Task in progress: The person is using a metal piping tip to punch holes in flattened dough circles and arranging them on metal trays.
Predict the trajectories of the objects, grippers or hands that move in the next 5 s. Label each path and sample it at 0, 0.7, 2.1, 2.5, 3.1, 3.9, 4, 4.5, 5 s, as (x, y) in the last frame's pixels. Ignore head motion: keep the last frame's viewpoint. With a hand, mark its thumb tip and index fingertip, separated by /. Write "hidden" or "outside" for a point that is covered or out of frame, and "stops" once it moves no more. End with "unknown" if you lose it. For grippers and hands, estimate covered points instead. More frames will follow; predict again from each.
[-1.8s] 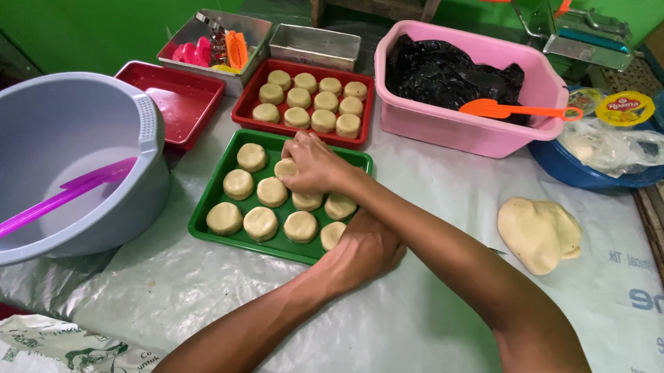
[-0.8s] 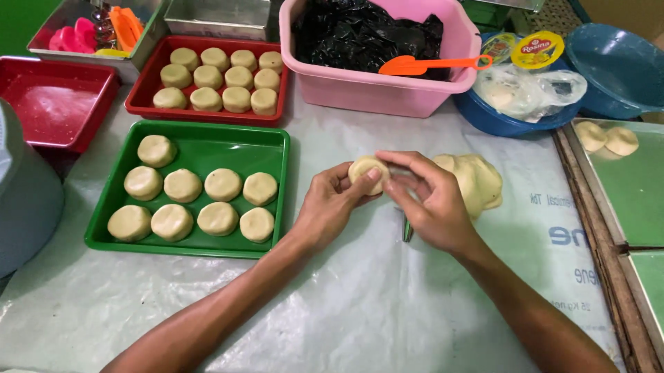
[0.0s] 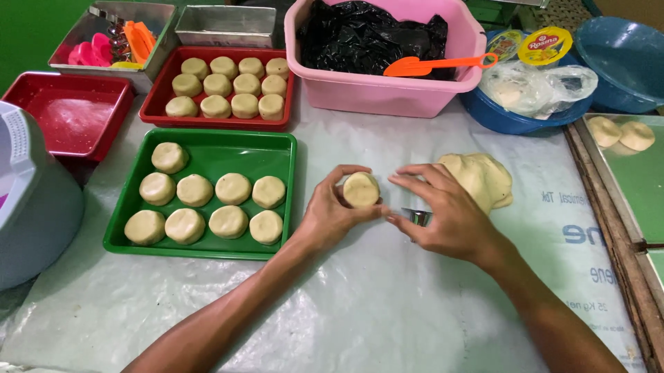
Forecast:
pale dough round: (361, 190) (382, 206) (373, 211) (376, 215) (373, 213) (370, 213) stops
metal piping tip: (417, 217) (411, 203) (383, 196) (384, 198) (387, 200) (377, 205) stops
left hand: (385, 213)/(367, 170) (376, 226)/(392, 192) (388, 225)/(378, 201) (380, 215)/(376, 208) (379, 233)/(373, 177) (379, 232)/(372, 179) (378, 232)/(372, 180) (376, 235)/(358, 194) (375, 235)/(361, 201)
right hand: (391, 219)/(390, 177) (412, 204)/(417, 199) (388, 206)/(383, 203) (388, 215)/(385, 188) (395, 219)/(378, 192) (393, 220)/(366, 200) (390, 219)/(366, 197) (379, 224)/(370, 202) (380, 221)/(368, 199)

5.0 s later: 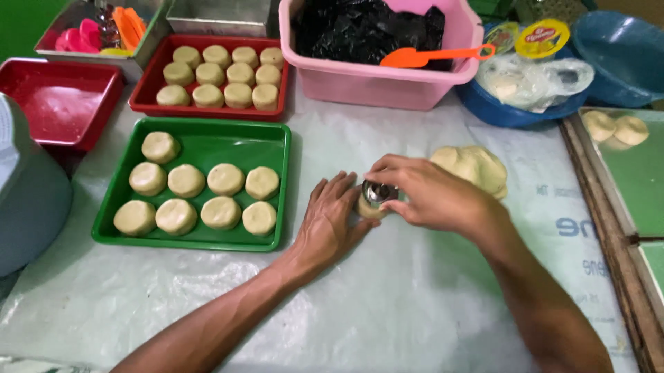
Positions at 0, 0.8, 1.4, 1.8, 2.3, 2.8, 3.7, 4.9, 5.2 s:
metal piping tip: (380, 191) (385, 189) (399, 183) (393, 197) (397, 201) (407, 203) (372, 171) (382, 191) (378, 190)
left hand: (376, 224)/(362, 189) (381, 222)/(368, 186) (384, 218)/(364, 175) (383, 218)/(387, 201) (384, 218)/(391, 202) (389, 224)/(389, 202) (378, 210)/(377, 185) (375, 224)/(368, 185) (371, 223)/(369, 183)
right hand: (383, 209)/(370, 186) (401, 210)/(382, 180) (418, 206)/(386, 163) (412, 225)/(381, 176) (411, 229)/(387, 178) (404, 222)/(385, 187) (381, 184)/(373, 183) (389, 212)/(364, 182) (377, 214)/(371, 182)

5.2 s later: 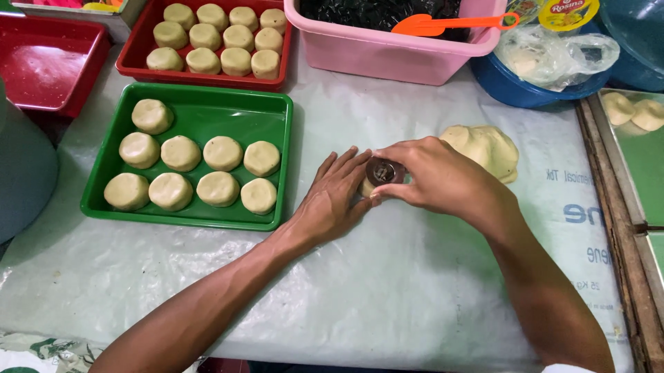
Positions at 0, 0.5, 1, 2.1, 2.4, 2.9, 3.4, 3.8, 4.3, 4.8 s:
metal piping tip: (384, 171) (390, 169) (429, 186) (418, 218) (417, 220) (419, 227) (425, 223) (430, 202) (426, 203) (435, 247)
left hand: (374, 206)/(374, 163) (383, 213)/(375, 160) (386, 212)/(383, 158) (395, 240)/(368, 171) (400, 234)/(360, 169) (396, 242)/(365, 173) (408, 265)/(384, 186) (413, 262)/(392, 184) (384, 215)/(382, 155) (364, 190)/(375, 158)
right hand: (382, 196)/(376, 162) (388, 193)/(374, 153) (423, 197)/(412, 167) (412, 224)/(387, 177) (411, 222)/(389, 175) (413, 223)/(388, 179) (420, 219)/(397, 187) (430, 201)/(408, 163) (438, 220)/(419, 187) (394, 189)/(395, 181)

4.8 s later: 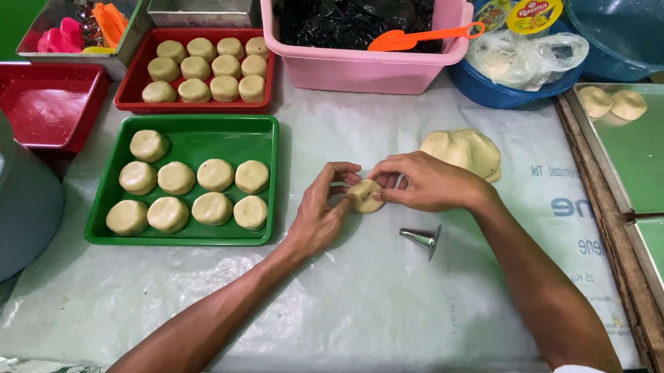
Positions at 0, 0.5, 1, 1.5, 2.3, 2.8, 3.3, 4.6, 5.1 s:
pale dough round: (366, 196) (364, 186) (418, 155) outside outside outside (656, 111) stops
left hand: (349, 200)/(357, 169) (355, 182)/(339, 156) (389, 140)/(381, 138) (639, 220)/(652, 188) (661, 233)/(651, 211) outside/(662, 209) (663, 232)/(657, 208) (607, 296)/(607, 258) (393, 258)/(404, 215)
right hand: (377, 197)/(379, 190) (370, 186)/(363, 179) (425, 145)/(417, 143) outside outside outside outside outside (436, 164)/(422, 148)

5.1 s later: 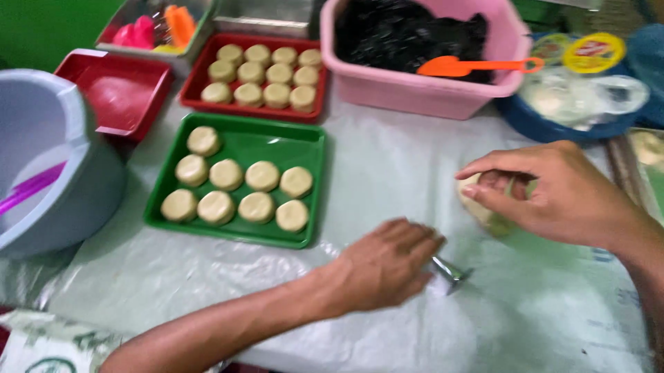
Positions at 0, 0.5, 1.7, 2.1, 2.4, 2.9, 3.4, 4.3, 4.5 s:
pale dough round: (204, 141) (204, 141) (201, 150) (203, 150) (207, 144) (380, 194) (408, 196) (415, 212) (395, 197)
left hand: (425, 276)/(440, 238) (321, 214)/(312, 204) (307, 198)/(303, 157) (309, 204)/(303, 158) (311, 200)/(299, 176) (380, 185)/(390, 195) (431, 202)/(418, 205) (424, 238)/(413, 178) (411, 231)/(408, 180)
right hand: (478, 195)/(465, 179) (251, 175)/(247, 167) (200, 159)/(202, 144) (201, 159)/(201, 143) (207, 153)/(194, 125) (392, 187)/(379, 173) (405, 219)/(408, 173) (404, 235)/(407, 196) (436, 239)/(435, 189)

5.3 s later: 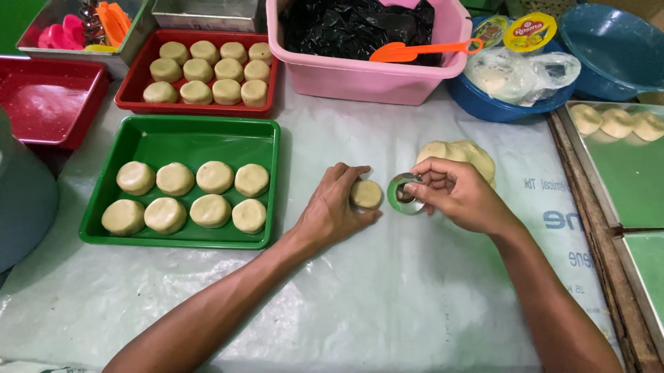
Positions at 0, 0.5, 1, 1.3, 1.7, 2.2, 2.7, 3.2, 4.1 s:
metal piping tip: (405, 194) (398, 176) (382, 178) (376, 179) (375, 184) (375, 184) (379, 181) (377, 184) (373, 188)
left hand: (376, 217)/(368, 170) (369, 211)/(363, 166) (374, 203)/(367, 183) (368, 200)/(364, 190) (368, 201)/(363, 192) (366, 218)/(357, 184) (368, 217)/(359, 184) (369, 217)/(360, 190) (369, 212)/(361, 190)
right hand: (413, 190)/(408, 180) (401, 169)/(394, 167) (383, 171)/(375, 168) (370, 185)/(361, 164) (374, 198)/(358, 177) (374, 202)/(352, 178) (371, 197)/(370, 166) (372, 203)/(365, 172) (365, 207)/(361, 177)

